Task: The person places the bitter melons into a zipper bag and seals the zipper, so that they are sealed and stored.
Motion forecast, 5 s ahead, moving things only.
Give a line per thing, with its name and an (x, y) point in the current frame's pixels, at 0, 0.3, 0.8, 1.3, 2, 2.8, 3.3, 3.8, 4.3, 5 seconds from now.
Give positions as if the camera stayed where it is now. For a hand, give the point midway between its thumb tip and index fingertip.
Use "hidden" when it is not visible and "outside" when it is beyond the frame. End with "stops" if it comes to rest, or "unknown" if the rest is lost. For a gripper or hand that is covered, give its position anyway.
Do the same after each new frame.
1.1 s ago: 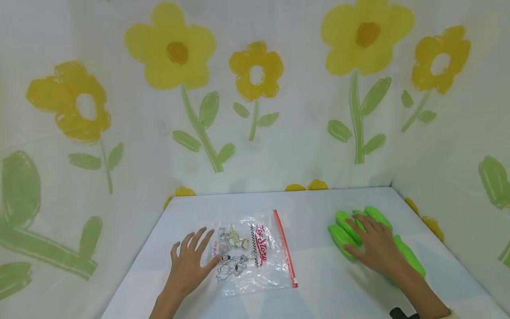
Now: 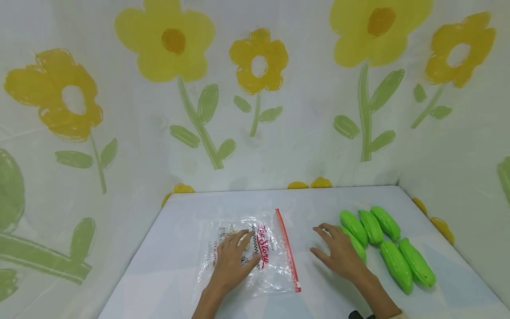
clear zipper bag with red seal: (249, 255) (249, 255) (249, 255) (249, 255) (247, 253) (245, 251) (240, 251) (240, 252) (239, 249) (239, 248)
left hand: (255, 244) (261, 241) (274, 238) (277, 240) (278, 238) (277, 240) (268, 244) (266, 241) (256, 241) (246, 237)
right hand: (311, 240) (305, 240) (296, 240) (287, 241) (280, 244) stops

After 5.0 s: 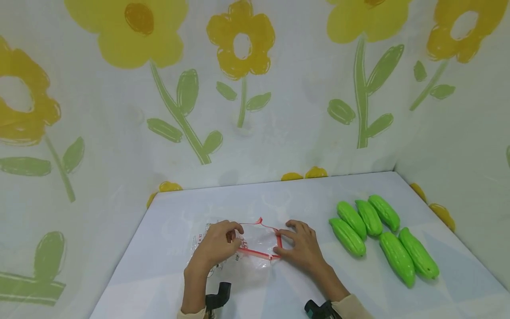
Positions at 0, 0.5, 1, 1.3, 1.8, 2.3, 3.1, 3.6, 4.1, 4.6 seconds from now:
green bitter melon: (347, 237) (347, 237) (347, 237) (347, 237) (344, 233) (328, 233) (288, 236) (265, 236) (260, 239) (254, 242)
right hand: (273, 242) (286, 227) (338, 222) (343, 230) (347, 235) (330, 233) (289, 236) (267, 239) (261, 242) (261, 241)

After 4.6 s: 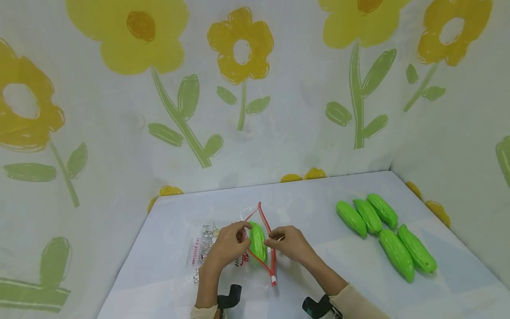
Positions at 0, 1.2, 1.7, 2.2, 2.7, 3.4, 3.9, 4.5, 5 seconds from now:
green bitter melon: (351, 219) (351, 219) (351, 219) (352, 218) (350, 220) (335, 222) (299, 239) (273, 243) (265, 243)
right hand: (264, 241) (345, 217) (357, 218) (352, 218) (353, 222) (336, 223) (303, 236) (275, 241) (269, 242)

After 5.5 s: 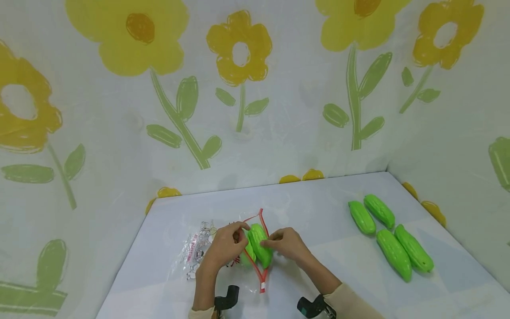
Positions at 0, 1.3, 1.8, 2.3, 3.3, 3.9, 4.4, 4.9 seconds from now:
clear zipper bag with red seal: (223, 248) (226, 246) (231, 243) (234, 243) (237, 243) (236, 243) (236, 242) (237, 239)
left hand: (244, 237) (248, 227) (250, 225) (251, 223) (257, 235) (259, 235) (259, 231) (258, 228)
right hand: (262, 244) (264, 248) (260, 250) (281, 244) (377, 242) (390, 246) (393, 246) (393, 251)

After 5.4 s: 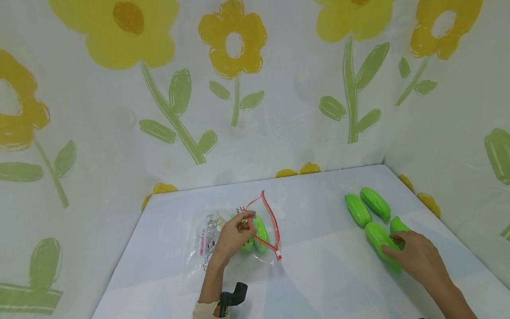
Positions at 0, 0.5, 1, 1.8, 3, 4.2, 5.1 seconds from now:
green bitter melon: (383, 245) (344, 231) (299, 218) (272, 220) (263, 226) (257, 231) (257, 231)
right hand: (384, 243) (348, 226) (303, 214) (275, 217) (265, 226) (313, 216) (357, 206)

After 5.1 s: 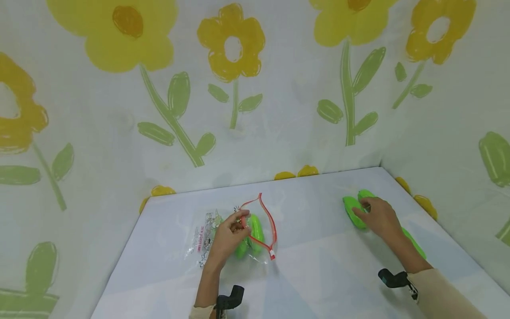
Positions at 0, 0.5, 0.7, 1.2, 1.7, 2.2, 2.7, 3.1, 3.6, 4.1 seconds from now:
green bitter melon: (355, 213) (354, 212) (353, 212) (338, 213) (317, 216) (303, 217) (289, 218) (286, 219) (276, 221) (267, 224)
right hand: (355, 208) (356, 211) (355, 212) (340, 212) (319, 214) (304, 215) (293, 217) (289, 219) (279, 221) (267, 224)

